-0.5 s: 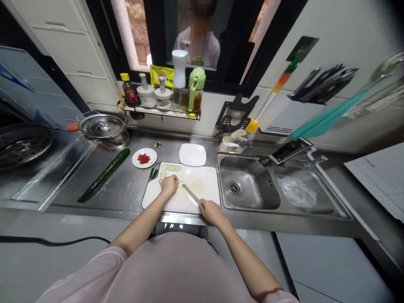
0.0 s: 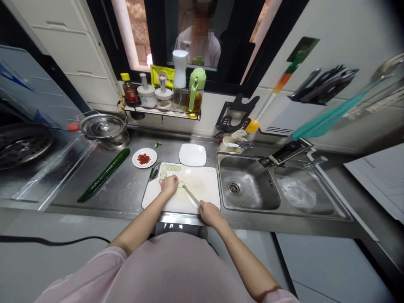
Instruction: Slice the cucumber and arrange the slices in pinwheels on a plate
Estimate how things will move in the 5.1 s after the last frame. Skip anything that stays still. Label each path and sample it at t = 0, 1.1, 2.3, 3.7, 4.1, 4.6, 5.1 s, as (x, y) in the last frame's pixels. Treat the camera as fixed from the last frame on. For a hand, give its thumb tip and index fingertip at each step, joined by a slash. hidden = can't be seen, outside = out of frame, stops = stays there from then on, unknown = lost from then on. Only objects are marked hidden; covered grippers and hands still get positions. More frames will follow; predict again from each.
cucumber slice: (181, 184) (181, 184) (181, 185) (182, 184) (178, 185) (164, 178) (164, 177)
left hand: (176, 182)/(177, 181) (176, 181)/(177, 181) (176, 181)/(177, 181) (179, 182)/(180, 182) (175, 184)/(176, 184) (160, 178)/(161, 177) (162, 175)/(164, 175)

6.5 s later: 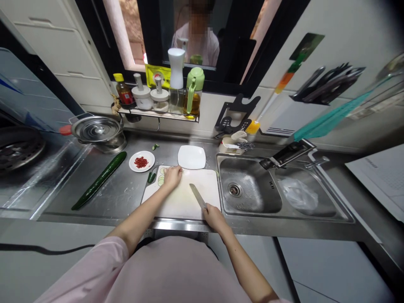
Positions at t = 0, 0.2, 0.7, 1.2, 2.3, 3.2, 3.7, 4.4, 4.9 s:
kitchen knife with black handle: (199, 199) (199, 198) (199, 198) (199, 199) (193, 204) (196, 202) (197, 204) (191, 206) (188, 203)
cucumber slice: (180, 172) (186, 185) (180, 188) (179, 188) (179, 187) (180, 187) (178, 188) stops
left hand: (180, 172)/(182, 173) (184, 184)/(186, 184) (178, 185)/(179, 185) (175, 191)/(175, 192) (171, 197)/(179, 192) (179, 187)/(182, 187) (176, 186)/(177, 185) (172, 188)/(175, 188) (172, 187)/(175, 188)
right hand: (205, 209)/(204, 210) (205, 209)/(204, 210) (205, 208)/(204, 209) (204, 208)/(204, 209) (200, 212)/(200, 213) (203, 213)/(203, 214) (203, 213)/(203, 214) (198, 215)/(197, 215) (195, 214)/(193, 213)

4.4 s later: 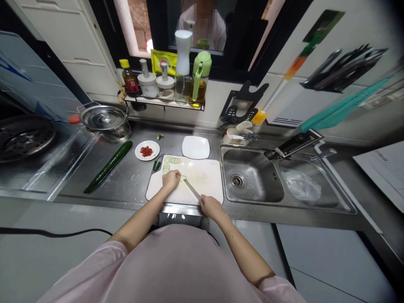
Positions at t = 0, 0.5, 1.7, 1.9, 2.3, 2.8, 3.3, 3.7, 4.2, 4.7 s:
cucumber slice: (183, 178) (183, 179) (184, 179) (183, 177) (184, 178) (185, 178) (173, 175) (167, 171) stops
left hand: (177, 176)/(180, 176) (177, 176)/(180, 176) (178, 177)/(181, 176) (178, 177)/(181, 176) (178, 176)/(181, 176) (180, 177)/(183, 177) (169, 175)/(171, 174) (163, 171)/(165, 170) (163, 171)/(165, 171) (166, 169)/(167, 168)

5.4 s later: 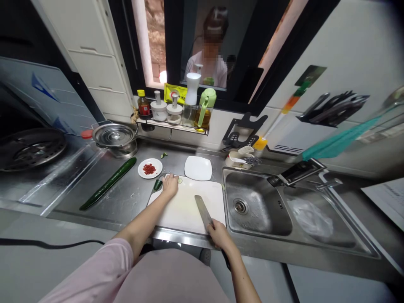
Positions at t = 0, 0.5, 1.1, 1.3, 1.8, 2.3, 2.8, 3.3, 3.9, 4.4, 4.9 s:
kitchen knife with black handle: (205, 216) (203, 214) (197, 209) (194, 209) (190, 209) (188, 205) (187, 204) (187, 204) (190, 210) (198, 212) (199, 209)
cucumber slice: (180, 180) (179, 180) (180, 193) (179, 192) (180, 192) (180, 192) (180, 192) (180, 193) (180, 192) (182, 193) (168, 197)
left hand: (177, 180)/(178, 179) (177, 179)/(179, 181) (177, 192)/(179, 190) (175, 189)/(177, 189) (175, 190)/(177, 189) (176, 190)/(177, 189) (176, 189)/(177, 189) (177, 189)/(177, 189) (176, 191)/(177, 189) (178, 193)/(180, 192) (165, 196)/(166, 195)
right hand: (209, 224)/(207, 227) (206, 223)/(204, 225) (202, 219)/(202, 221) (200, 219)/(199, 220) (198, 219)/(197, 219) (195, 220)/(192, 217) (194, 217)/(191, 215) (194, 216)/(191, 215) (198, 223)/(196, 223) (203, 223)/(201, 225) (205, 218)/(203, 221)

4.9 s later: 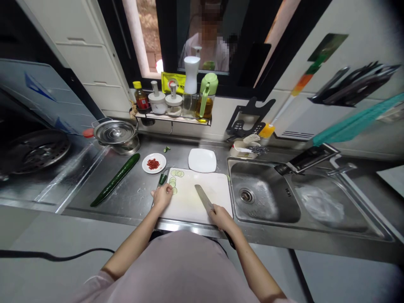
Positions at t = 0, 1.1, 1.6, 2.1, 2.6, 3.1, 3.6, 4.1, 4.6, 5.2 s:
kitchen knife with black handle: (206, 201) hidden (209, 201) (205, 199) (202, 200) (201, 200) stops
cucumber slice: (181, 174) (181, 174) (185, 175) (189, 186) stops
left hand: (171, 190)/(172, 189) (180, 172)/(181, 170) (183, 174)/(183, 174) (186, 183)/(186, 184) stops

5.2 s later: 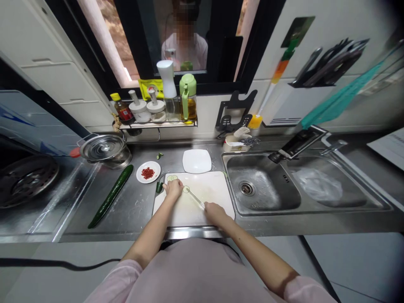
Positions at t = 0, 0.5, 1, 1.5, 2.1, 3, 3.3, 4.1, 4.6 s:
kitchen knife with black handle: (198, 200) (198, 199) (210, 196) (214, 194) stops
cucumber slice: (186, 189) (186, 189) (187, 189) (188, 189) (173, 201) (170, 198) (169, 198) hidden hidden
left hand: (182, 185)/(182, 186) (182, 185)/(181, 186) (182, 186)/(183, 187) (186, 189)/(186, 189) (171, 200)/(171, 200) (167, 197)/(167, 195) (166, 197)/(167, 196) (174, 178)/(172, 175) (171, 177)/(173, 176)
right hand: (209, 210)/(206, 210) (206, 208)/(205, 208) (217, 205)/(216, 204) (219, 203)/(218, 202) stops

